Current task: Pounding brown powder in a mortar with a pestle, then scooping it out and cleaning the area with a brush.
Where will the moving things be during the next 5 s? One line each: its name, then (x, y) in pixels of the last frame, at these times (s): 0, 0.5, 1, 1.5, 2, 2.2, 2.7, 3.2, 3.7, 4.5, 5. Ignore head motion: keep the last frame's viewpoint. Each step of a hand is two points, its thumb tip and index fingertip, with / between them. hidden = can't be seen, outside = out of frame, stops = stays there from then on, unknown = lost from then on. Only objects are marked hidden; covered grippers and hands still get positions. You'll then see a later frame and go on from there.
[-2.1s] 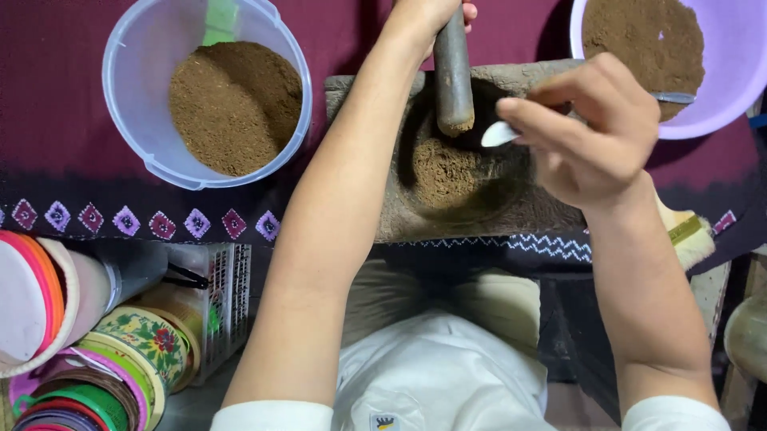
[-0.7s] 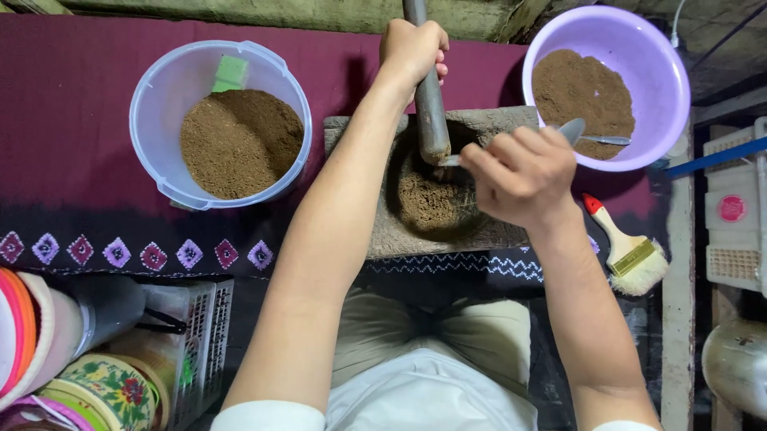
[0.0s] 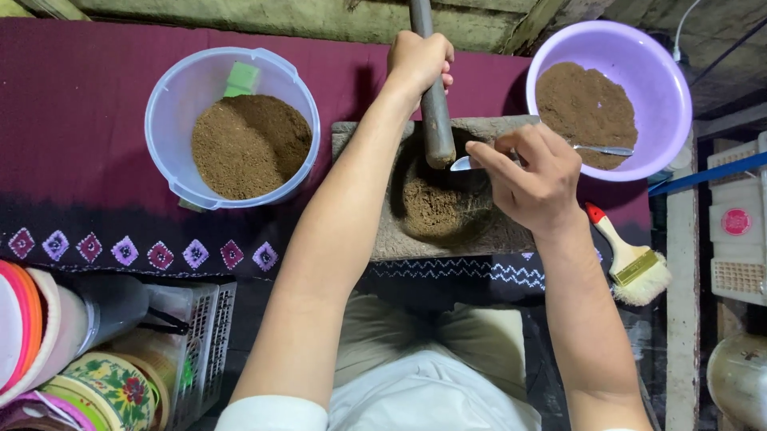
gray cylindrical pestle: (431, 84) (431, 85) (432, 84) (431, 86) (432, 86) (431, 87) (431, 88) (430, 96) (431, 100) (426, 109) (425, 103)
metal spoon: (503, 157) (495, 157) (494, 162) (497, 161) (504, 157) (496, 168) (516, 198) (462, 199) (470, 180) (453, 195) (454, 208)
left hand: (446, 60)/(447, 58) (446, 62)/(447, 60) (446, 63)/(445, 59) (448, 63)/(447, 60) (448, 63)/(447, 62) (448, 65)/(447, 62) (446, 65)/(445, 64) (447, 64)/(443, 61) (447, 65)/(441, 64) (457, 77)/(446, 75) (456, 76)/(448, 72)
right hand: (482, 145)/(468, 143) (463, 159)/(482, 174) (476, 162)/(484, 178) (477, 158)/(487, 176) (485, 156)/(494, 174) (472, 169)/(483, 183) (503, 189)/(485, 179) (454, 184)/(470, 193) (463, 163)/(469, 169) (447, 197)/(440, 186) (449, 191)/(459, 196)

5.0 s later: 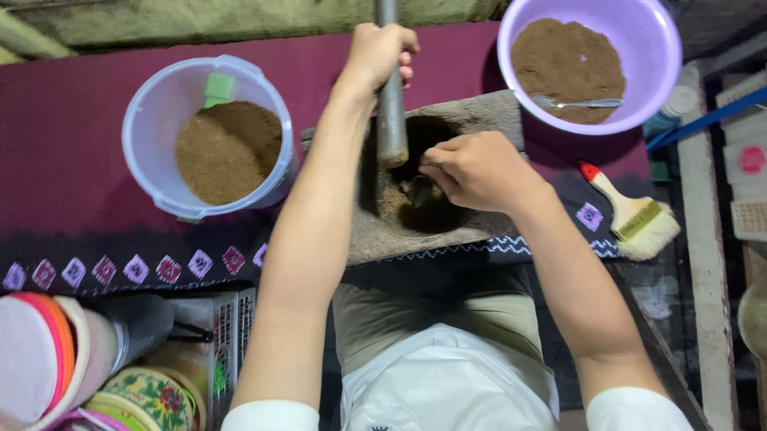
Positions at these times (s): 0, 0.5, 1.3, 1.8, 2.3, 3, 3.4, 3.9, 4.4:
gray cylindrical pestle: (389, 81) (386, 65) (374, 67) (385, 74) stops
metal spoon: (431, 182) (437, 165) (436, 171) (436, 164) (423, 164) (430, 152) (431, 161) (430, 173) (425, 174)
right hand: (424, 166)/(435, 170) (438, 152)/(447, 157) (442, 157)/(445, 160) (432, 152)/(444, 159) (426, 158)/(429, 157) (425, 147)/(431, 149) (450, 148)/(428, 147) (435, 161)/(434, 165) (446, 172)/(410, 167)

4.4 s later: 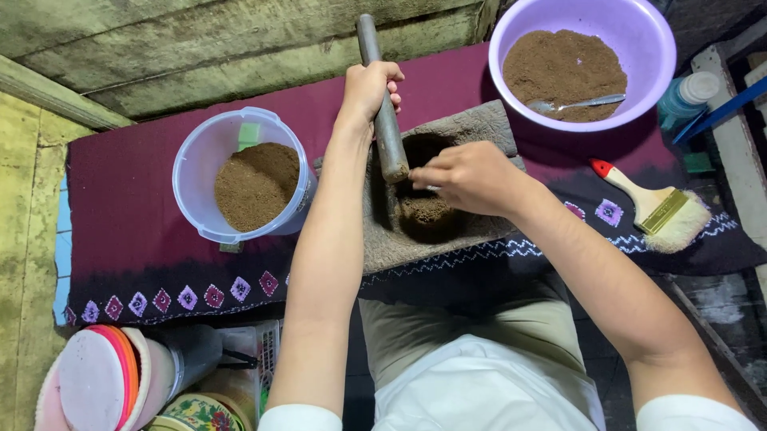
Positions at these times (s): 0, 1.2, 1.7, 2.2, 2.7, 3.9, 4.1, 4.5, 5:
metal spoon: (427, 186) (426, 193) (421, 177) (431, 193) (429, 189) (442, 210) (441, 222) (459, 209) (590, 104)
right hand: (446, 182)/(413, 181) (424, 185)/(444, 192) (424, 172)/(428, 173) (438, 196)/(444, 192) (421, 188)/(430, 192) (436, 201)/(458, 213) (424, 229)/(444, 237) (461, 202)/(464, 223) (591, 86)/(584, 104)

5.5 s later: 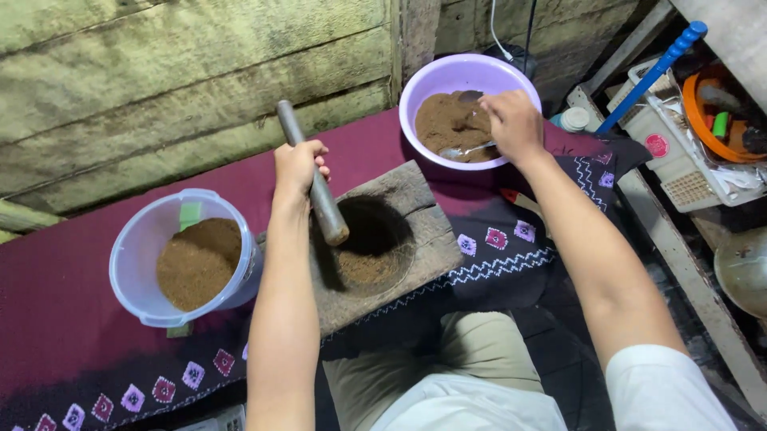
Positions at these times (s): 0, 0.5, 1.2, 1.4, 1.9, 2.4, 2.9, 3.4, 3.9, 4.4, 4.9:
metal spoon: (483, 108) (461, 97) (510, 205) (498, 198) (522, 231) (579, 219) (378, 219) (366, 232) (373, 236) (373, 228) (372, 217)
purple plastic bowl: (470, 111) (470, 111) (473, 108) (472, 109) (476, 145) stops
right hand: (484, 104)/(481, 102) (467, 104)/(458, 98) (501, 142)/(511, 159) (488, 150)/(497, 154) (505, 191)/(513, 191) (582, 183)/(577, 174) (389, 188)/(378, 188) (379, 214)/(372, 218) (376, 223)/(369, 227) (393, 212)/(375, 216) (375, 215)/(365, 211)

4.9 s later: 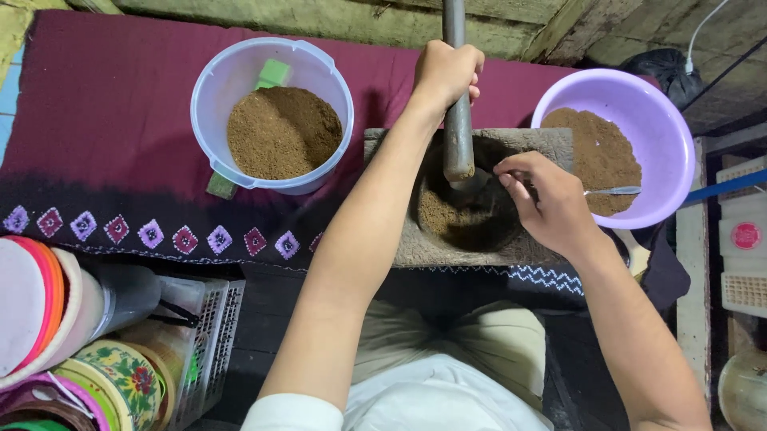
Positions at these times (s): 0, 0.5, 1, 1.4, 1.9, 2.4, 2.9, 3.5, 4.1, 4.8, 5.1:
gray cylindrical pestle: (457, 90) (457, 77) (306, 173) (249, 236) (285, 220) (282, 216) (270, 211) stops
metal spoon: (503, 178) (505, 171) (505, 168) (486, 168) (491, 169) (492, 170) (490, 176) (491, 188) (496, 185) (496, 222) (510, 216)
left hand: (475, 72)/(480, 74) (483, 54)/(478, 47) (368, 151)/(345, 157) (307, 245)/(272, 228) (324, 245)/(299, 219) (321, 240)/(313, 212) (444, 99)/(432, 109) (473, 137)/(432, 131) (471, 151)/(436, 138) (474, 145)/(431, 141) (476, 144)/(431, 140)
right hand: (507, 178)/(499, 168) (497, 180)/(489, 169) (493, 177)/(483, 171) (489, 172)/(483, 168) (488, 171)/(483, 165) (491, 176)/(482, 165) (511, 180)/(482, 173) (491, 194)/(480, 191) (498, 195)/(502, 195) (510, 223)/(518, 240) (531, 208)/(548, 238)

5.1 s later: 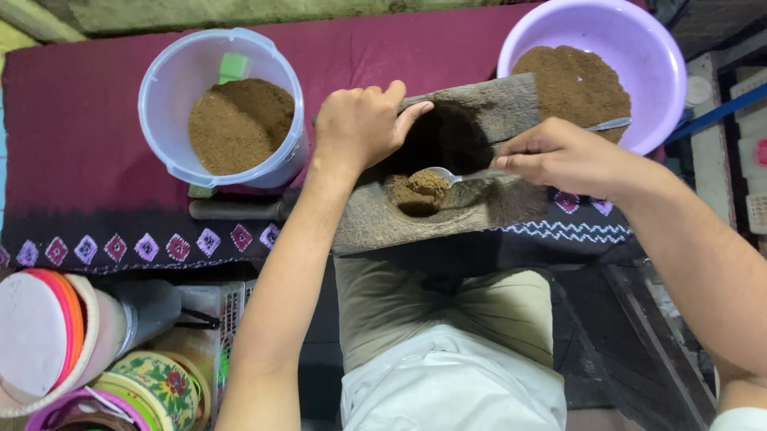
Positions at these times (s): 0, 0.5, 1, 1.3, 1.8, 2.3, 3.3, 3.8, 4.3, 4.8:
metal spoon: (473, 175) (660, 40) (651, 95) (467, 145) (457, 191) (475, 164) (531, 110) (455, 185) (451, 198) (530, 116)
right hand: (493, 163)/(515, 191) (720, 44)/(706, 45) (659, 81)/(650, 72) (495, 170)/(494, 172) (464, 197)/(478, 213) (505, 155)/(494, 172) (576, 132)/(552, 112) (469, 192)/(475, 200) (464, 188)/(472, 209) (581, 109)/(564, 120)

